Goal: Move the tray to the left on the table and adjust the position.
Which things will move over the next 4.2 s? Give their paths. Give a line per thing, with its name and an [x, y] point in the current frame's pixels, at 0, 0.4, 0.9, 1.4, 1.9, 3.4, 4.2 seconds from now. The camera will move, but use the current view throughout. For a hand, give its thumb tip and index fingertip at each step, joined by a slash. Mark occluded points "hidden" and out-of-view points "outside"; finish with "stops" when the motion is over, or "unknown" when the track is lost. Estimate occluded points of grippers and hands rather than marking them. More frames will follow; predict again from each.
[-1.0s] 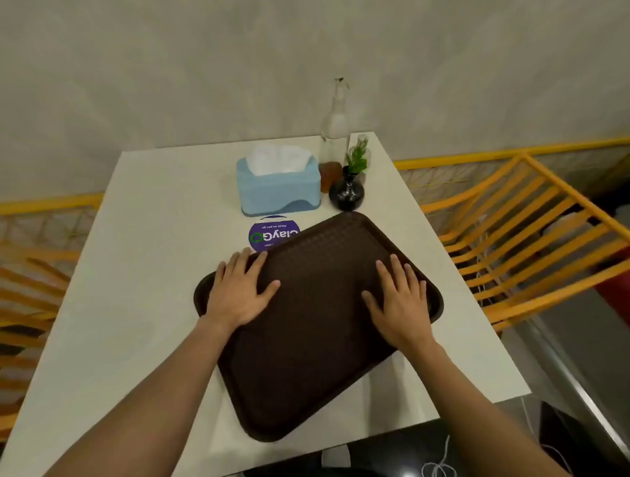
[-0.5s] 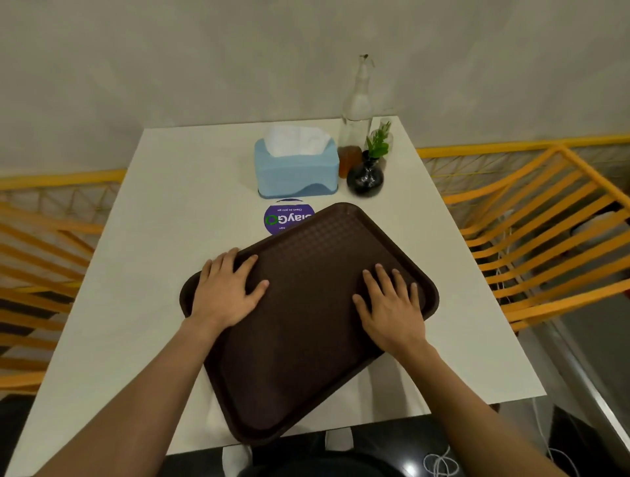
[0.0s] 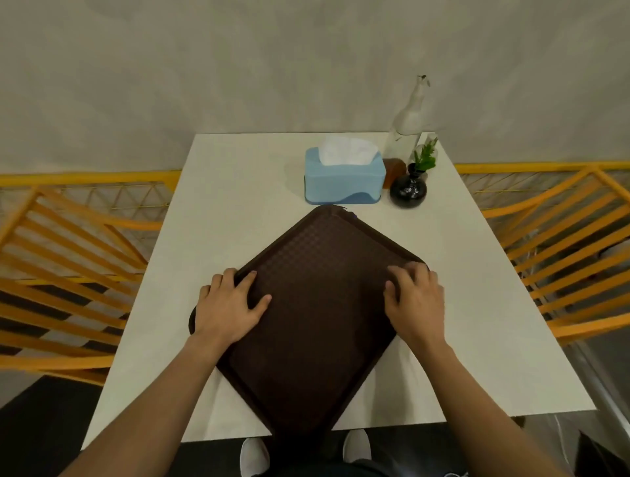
dark brown plastic tray: [313, 310] [284, 313] [261, 305] [266, 302] [240, 282] [241, 276] [231, 280]
left hand: [267, 293]/[250, 272] [228, 309]/[209, 290] [211, 320]/[211, 289] [220, 325]/[212, 296] [191, 299]/[157, 268] [185, 288]/[156, 257] [168, 270]/[149, 241]
right hand: [390, 285]/[394, 271] [369, 301]/[380, 285] [321, 274]/[335, 257] [306, 304]/[336, 276] [279, 283]/[305, 254] [280, 278]/[305, 252] [299, 257]/[324, 241]

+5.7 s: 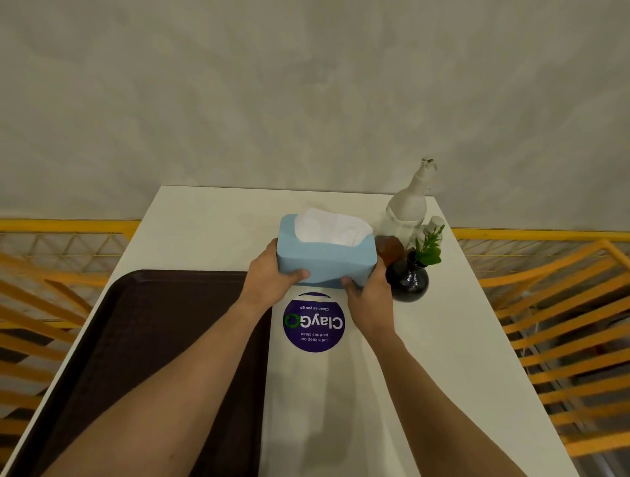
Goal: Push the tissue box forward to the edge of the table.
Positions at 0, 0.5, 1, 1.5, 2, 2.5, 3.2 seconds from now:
light blue tissue box: [327, 253] [264, 227] [168, 217] [167, 191] [178, 191] [185, 185] [187, 186]
left hand: [307, 272]/[290, 243] [241, 247]/[220, 214] [141, 236]/[126, 203] [144, 206]/[132, 181] [161, 206]/[149, 182] [167, 201]/[152, 178] [166, 202]/[154, 187]
right hand: [346, 277]/[368, 254] [287, 254]/[310, 227] [191, 245]/[219, 219] [184, 211]/[212, 189] [196, 208]/[220, 189] [197, 201]/[222, 188] [204, 203]/[226, 189]

